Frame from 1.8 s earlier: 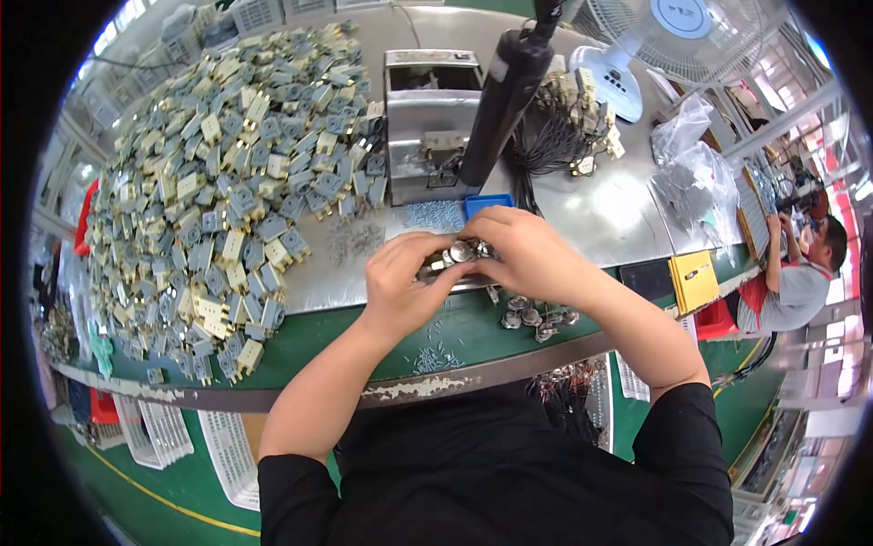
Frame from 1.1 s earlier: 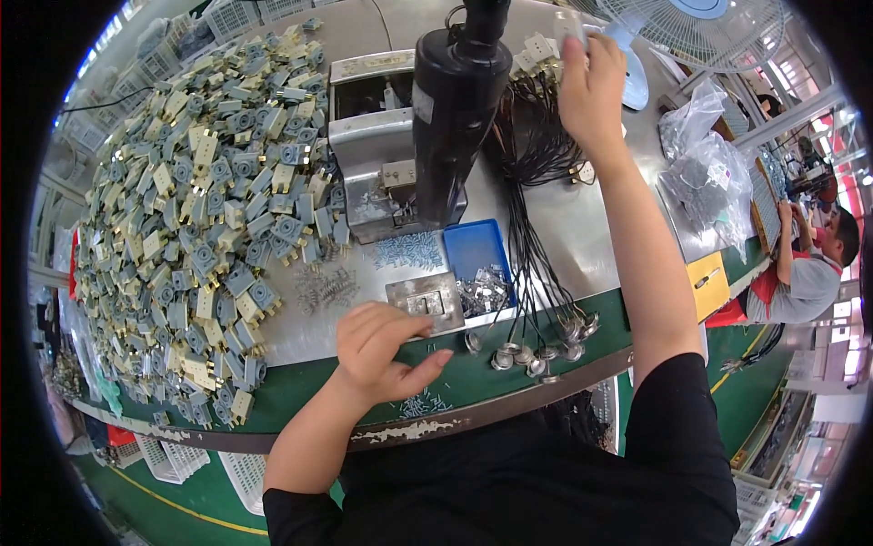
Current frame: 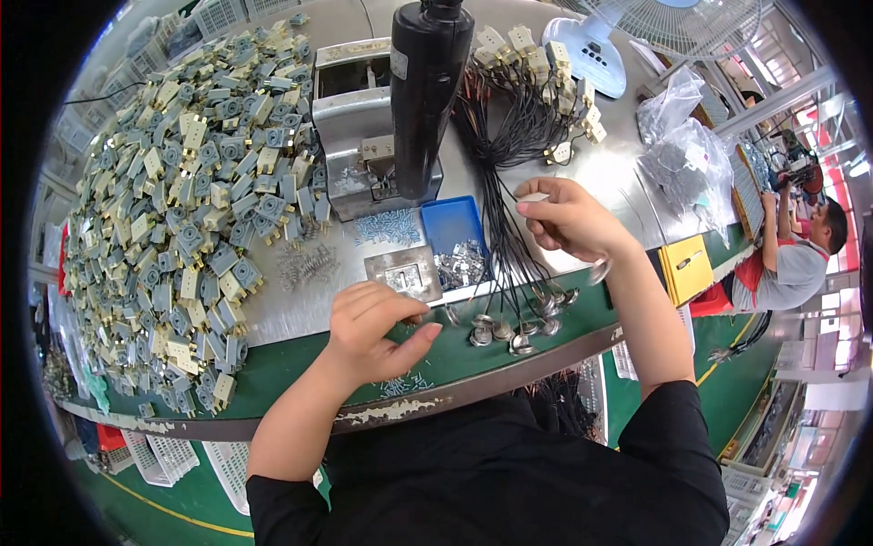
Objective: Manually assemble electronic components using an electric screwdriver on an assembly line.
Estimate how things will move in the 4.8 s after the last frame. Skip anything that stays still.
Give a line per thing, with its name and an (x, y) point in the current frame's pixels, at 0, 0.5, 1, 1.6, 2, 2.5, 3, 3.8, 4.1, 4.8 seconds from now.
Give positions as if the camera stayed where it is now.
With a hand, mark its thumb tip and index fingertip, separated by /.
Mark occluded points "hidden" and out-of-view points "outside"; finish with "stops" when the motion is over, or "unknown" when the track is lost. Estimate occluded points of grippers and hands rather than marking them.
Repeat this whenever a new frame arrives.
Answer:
metal sensor disc with black lead: (599, 270) (403, 260) (357, 277) (353, 246) (376, 264) (393, 274) (420, 281) (390, 250) (372, 228) (371, 234)
left hand: (433, 322)/(422, 311) (426, 328)/(400, 238) (397, 303)/(374, 287) (378, 270)/(375, 245) (389, 285)/(407, 251) (396, 305)/(407, 274) (423, 307)/(426, 291) (373, 255)/(404, 250) (401, 242)/(398, 225) (382, 239)/(396, 260)
right hand: (522, 204)/(515, 208) (450, 247)/(451, 234) (425, 275)/(413, 266) (414, 262)/(402, 255) (420, 264)/(413, 258) (412, 301)/(432, 284) (417, 276)/(450, 268) (434, 248)/(402, 236) (433, 251)/(394, 231) (424, 246)/(391, 226)

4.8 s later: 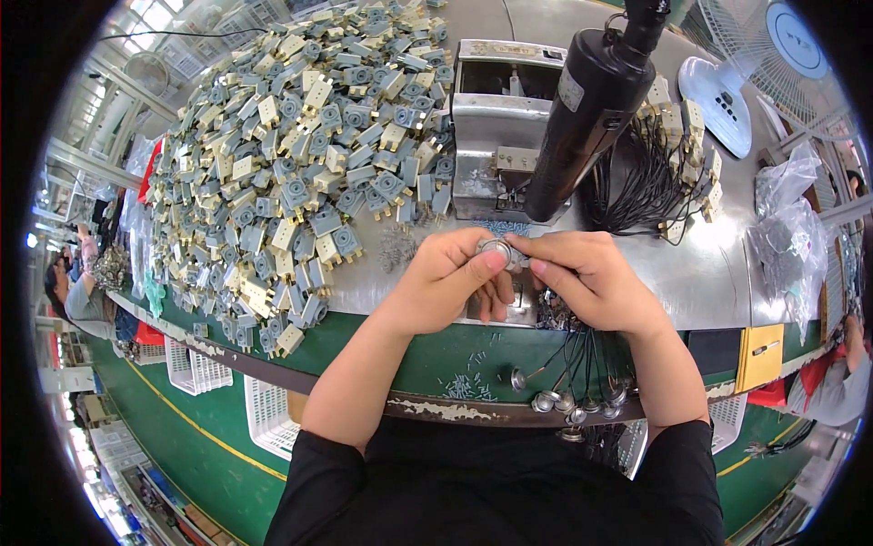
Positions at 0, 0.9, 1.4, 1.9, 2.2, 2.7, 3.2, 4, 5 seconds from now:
metal sensor disc with black lead: (496, 254) (619, 261) (566, 271) (578, 259) (652, 253) (630, 251) (637, 267) (619, 286) (545, 239)
grey and cream thermostat housing: hidden (368, 172) (398, 209) (457, 285) (480, 293) (493, 290) (504, 293) stops
left hand: (496, 249)/(504, 273) (370, 199)/(389, 172) (407, 230)/(405, 191) (461, 299)/(468, 262) (495, 291)/(505, 270) (498, 305)/(505, 276) (500, 260)/(513, 248) (479, 264)/(481, 252) (504, 310)/(506, 284)
right hand: (536, 269)/(508, 240) (573, 292)/(566, 261) (567, 289)/(568, 274) (574, 271)/(575, 261) (583, 255)/(589, 252) (581, 262)/(567, 255) (592, 273)/(575, 261) (602, 314)/(585, 302) (573, 261)/(563, 247)

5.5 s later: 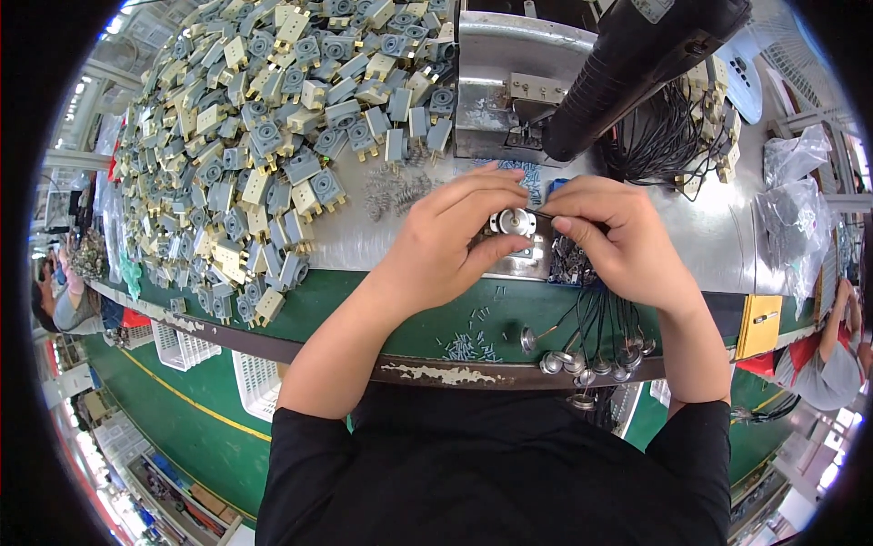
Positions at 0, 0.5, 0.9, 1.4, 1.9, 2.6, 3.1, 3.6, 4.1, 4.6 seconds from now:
black electric screwdriver: (638, 66) (638, 66) (638, 66) (638, 66) (638, 66) (638, 66) (638, 66) (662, 19) (640, 0) (624, 2)
metal sensor disc with black lead: (514, 222) (516, 243) (516, 243) (517, 243) (519, 241) (519, 242) (523, 243) (521, 248) (521, 246) (525, 252)
left hand: (520, 241)/(524, 198) (524, 262)/(522, 227) (516, 263)/(525, 233) (516, 262)/(525, 231) (520, 261)/(529, 227) (524, 261)/(522, 226) (519, 262)/(537, 232) (516, 265)/(533, 235) stops
right hand: (561, 222)/(549, 214) (562, 243)/(546, 231) (566, 251)/(543, 237) (570, 241)/(548, 231) (557, 229)/(546, 212) (545, 235)/(543, 214) (697, 154)/(719, 111) (795, 58)/outside outside outside

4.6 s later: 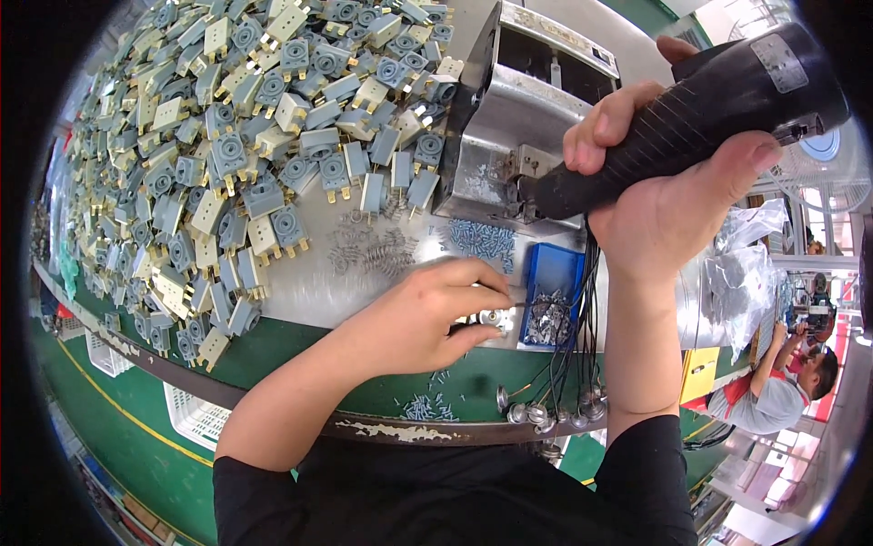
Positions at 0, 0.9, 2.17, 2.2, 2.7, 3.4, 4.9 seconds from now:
black electric screwdriver: (693, 120) (670, 309) (711, 122) (709, 121) (697, 113) (676, 243) (612, 311)
right hand: (796, 178)/(642, 40) (750, 414)/(668, 172) (810, 173)/(713, 45) (807, 172)/(725, 48) (790, 159)/(655, 35) (805, 356)/(644, 74) (705, 451)/(621, 210)

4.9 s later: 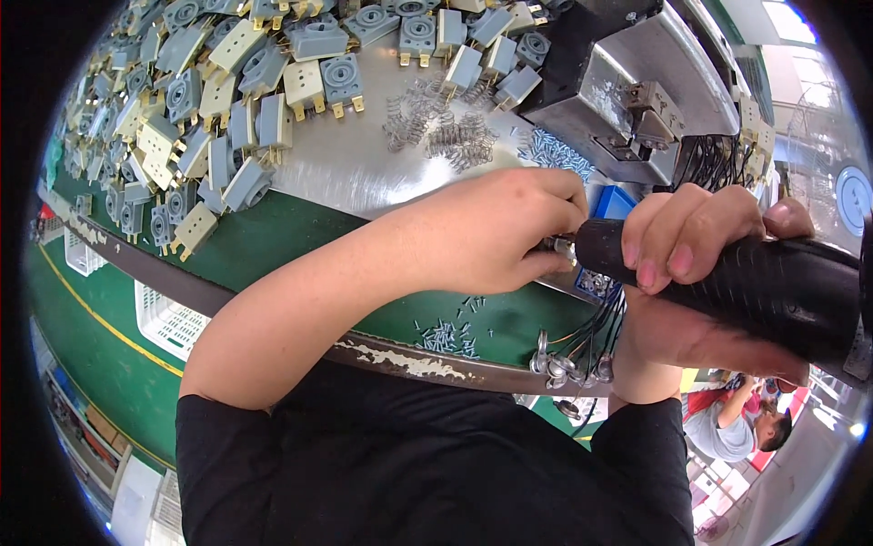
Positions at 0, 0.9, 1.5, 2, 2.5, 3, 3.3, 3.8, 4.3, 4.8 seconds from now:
black electric screwdriver: (737, 276) (786, 171) (779, 152) stops
metal sensor disc with black lead: (563, 246) (568, 262) (571, 267) (579, 247) (758, 167) hidden hidden hidden hidden hidden
grey and cream thermostat housing: (555, 248) (563, 265) (563, 274) (573, 253) (761, 167) (763, 186) stops
metal sensor disc with black lead: hidden hidden hidden hidden (625, 365) (625, 365) (645, 367) (609, 273) (542, 212) (554, 215)
left hand: (559, 267)/(569, 240) (550, 275)/(592, 248) (555, 284)/(578, 262) (568, 270)/(597, 235) (543, 357)/(583, 331) (530, 360)/(558, 342) (545, 349)/(558, 330) (563, 347)/(612, 235) (569, 228)/(554, 213) (569, 241)/(570, 193)
right hand: (782, 429)/(794, 188) (841, 215)/(775, 93) (573, 309)/(589, 255) (572, 274)/(601, 241) (759, 172)/(749, 181) (658, 258)/(654, 263) (643, 274)/(633, 279) (627, 282)/(622, 265) (596, 257)/(588, 238) (603, 267)/(614, 250)

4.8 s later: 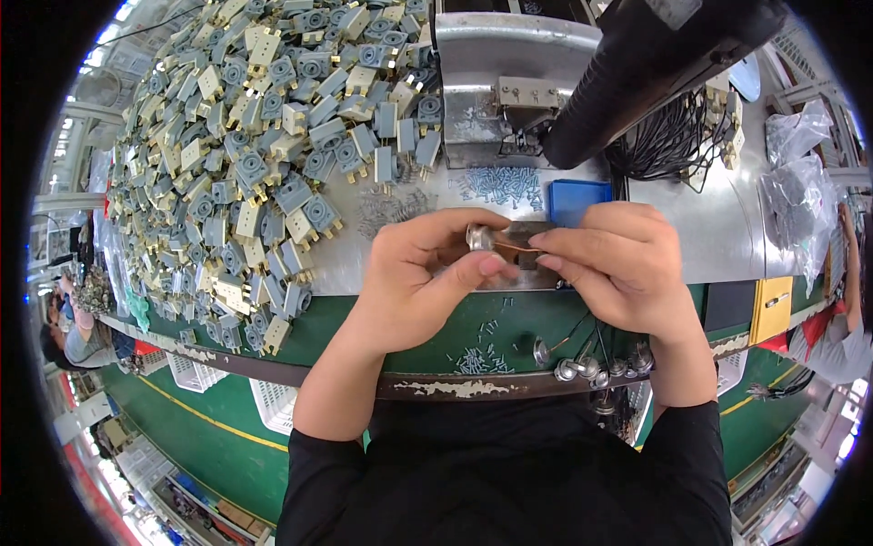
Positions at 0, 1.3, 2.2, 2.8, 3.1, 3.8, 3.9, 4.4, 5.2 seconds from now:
metal sensor disc with black lead: (480, 240) (515, 257) (503, 230) (509, 252) (521, 256) (522, 239) (519, 240) (569, 270) (544, 271)
grey and cream thermostat housing: (322, 214) (322, 214) (322, 214) (322, 214) (322, 214) (322, 214) (322, 214) (351, 249) (492, 257)
left hand: (493, 257)/(496, 212) (517, 269)/(504, 247) (505, 232)/(498, 214) (516, 257)/(519, 246) (518, 260)/(513, 239) (538, 248)/(532, 233) (519, 242)/(520, 234) (369, 273)/(349, 253) (489, 272)/(491, 235)
right hand: (551, 261)/(541, 244) (538, 248)/(541, 241) (551, 258)/(523, 217) (549, 294)/(519, 254) (559, 255)/(522, 227) (569, 279)/(534, 222) (576, 274)/(532, 215) (588, 244)/(584, 216) (582, 243)/(579, 221)

